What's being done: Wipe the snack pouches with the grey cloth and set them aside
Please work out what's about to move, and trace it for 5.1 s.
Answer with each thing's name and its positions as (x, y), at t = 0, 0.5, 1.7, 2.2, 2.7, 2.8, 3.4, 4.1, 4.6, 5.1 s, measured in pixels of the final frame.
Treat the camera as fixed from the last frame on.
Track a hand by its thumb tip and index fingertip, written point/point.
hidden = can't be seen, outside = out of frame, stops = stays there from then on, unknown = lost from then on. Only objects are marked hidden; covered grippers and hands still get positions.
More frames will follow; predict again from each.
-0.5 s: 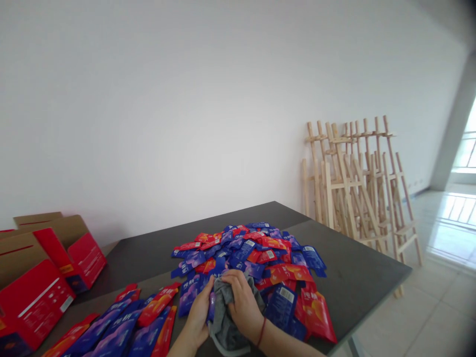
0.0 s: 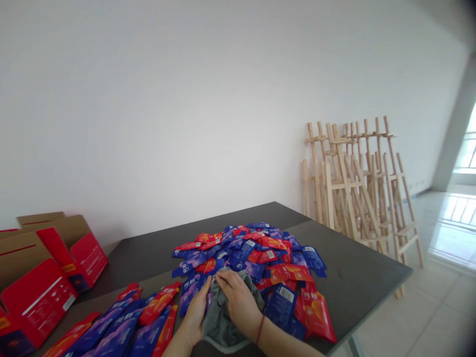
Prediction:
grey cloth: (225, 315) (225, 317) (233, 305) (232, 310) (232, 310) (232, 310) (229, 316) (227, 317) stops
blue snack pouch: (210, 296) (210, 287) (216, 292) (210, 285) (204, 279) (203, 278) (209, 289) (215, 288) (124, 298) (101, 327)
left hand: (215, 278)/(224, 277) (207, 274)/(214, 275) (218, 280)/(218, 276) unknown
right hand: (229, 297)/(212, 278) (215, 316)/(200, 314) (239, 295)/(223, 274) (222, 310)/(206, 312) (227, 309)/(208, 309) (233, 303)/(214, 298) (231, 308)/(209, 286) (232, 317)/(211, 298) (226, 327)/(206, 319) (226, 324)/(206, 317)

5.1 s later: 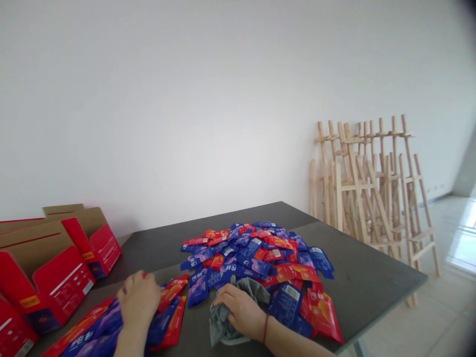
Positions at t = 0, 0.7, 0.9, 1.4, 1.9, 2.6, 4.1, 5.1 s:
grey cloth: (231, 313) (232, 311) (231, 310) (233, 308) (237, 302) (229, 311) (233, 298) (230, 311)
blue snack pouch: (198, 288) (203, 279) (205, 280) (220, 267) (223, 281) (220, 267) (226, 272) (221, 272)
right hand: (231, 317)/(213, 308) (233, 313)/(214, 302) (234, 307)/(219, 291) (238, 305)/(219, 290) (238, 292)/(221, 278) (231, 318)/(207, 307) (246, 290)/(232, 265) (228, 303)/(210, 296)

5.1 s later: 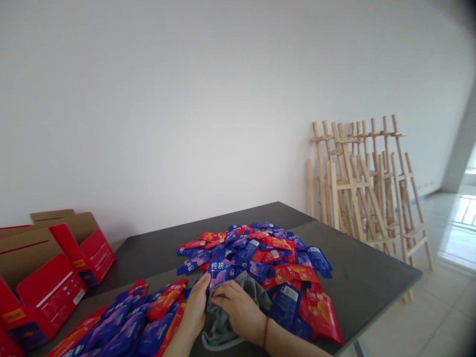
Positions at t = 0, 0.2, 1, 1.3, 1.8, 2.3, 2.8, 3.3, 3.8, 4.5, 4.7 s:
grey cloth: (229, 316) (230, 314) (236, 307) (237, 307) (238, 310) (238, 309) (238, 308) (236, 309) (232, 321) (233, 320) (231, 316)
blue snack pouch: (219, 276) (220, 277) (224, 286) (221, 281) (199, 277) (134, 307) (129, 317) stops
blue snack pouch: (204, 286) (204, 286) (204, 286) (204, 286) (204, 286) (204, 286) (204, 286) (206, 286) (213, 297) (210, 278) (205, 280)
right hand: (226, 307)/(208, 301) (229, 301)/(212, 295) (240, 291)/(223, 272) (214, 322)/(204, 317) (222, 312)/(215, 312) (224, 311)/(215, 311) (225, 312)/(216, 315) (235, 311)/(214, 302) (232, 316)/(217, 282) (235, 310)/(216, 294) (240, 298)/(230, 281)

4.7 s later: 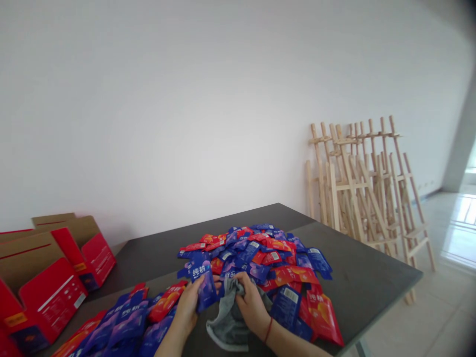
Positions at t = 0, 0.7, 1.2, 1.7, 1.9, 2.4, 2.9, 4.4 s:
blue snack pouch: (203, 282) (213, 282) (206, 284) (206, 283) (203, 283) (208, 279) (214, 282) (196, 282)
left hand: (208, 274)/(216, 274) (211, 278)/(215, 282) (204, 273)/(211, 275) (205, 276)/(216, 275) (205, 274)/(216, 271) (205, 270)/(217, 273) (213, 274)/(218, 276) (195, 275)/(196, 271)
right hand: (240, 300)/(230, 284) (228, 305)/(215, 284) (216, 333)/(199, 322) (217, 328)/(203, 319) (216, 326)/(205, 318) (216, 332)/(202, 313) (222, 309)/(211, 291) (216, 339)/(207, 335)

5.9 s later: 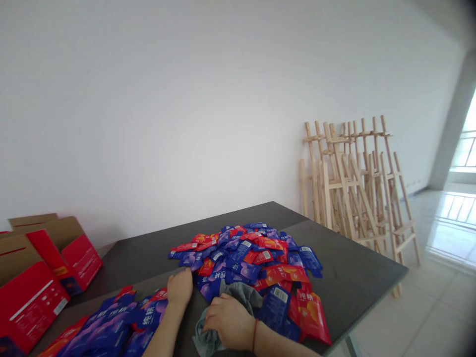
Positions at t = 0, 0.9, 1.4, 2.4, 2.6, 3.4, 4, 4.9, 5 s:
grey cloth: (220, 320) (225, 319) (224, 319) (225, 314) (227, 320) (223, 330) stops
blue snack pouch: (182, 270) (201, 302) (203, 299) (207, 299) (204, 306) (201, 313) (203, 312) (191, 309) (192, 309)
left hand: (186, 277)/(191, 276) (195, 290)/(206, 299) (203, 304)/(198, 286) (202, 298)/(204, 286) (199, 293)/(205, 284) (200, 298)/(203, 297) (201, 297)/(205, 293) (189, 291)/(196, 284) (191, 290)/(198, 283)
right hand: (209, 337)/(204, 337) (230, 311)/(211, 300) (222, 313)/(214, 302) (223, 299)/(209, 281) (214, 313)/(202, 294) (210, 348)/outside (200, 356)/(192, 356) (209, 336)/(191, 317) (209, 337)/(192, 313)

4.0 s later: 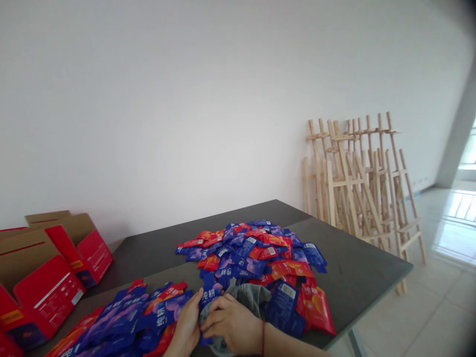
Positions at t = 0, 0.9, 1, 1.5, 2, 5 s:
blue snack pouch: (211, 302) (200, 300) (201, 300) (199, 280) (205, 280) hidden
left hand: (209, 289)/(212, 286) (198, 283)/(203, 277) (199, 282)/(205, 276) (207, 290)/(206, 275) (204, 285)/(213, 277) unknown
right hand: (210, 343)/(202, 343) (217, 325)/(200, 307) (217, 326)/(201, 303) (233, 304)/(220, 285) (212, 324)/(199, 318) (209, 337)/(199, 340)

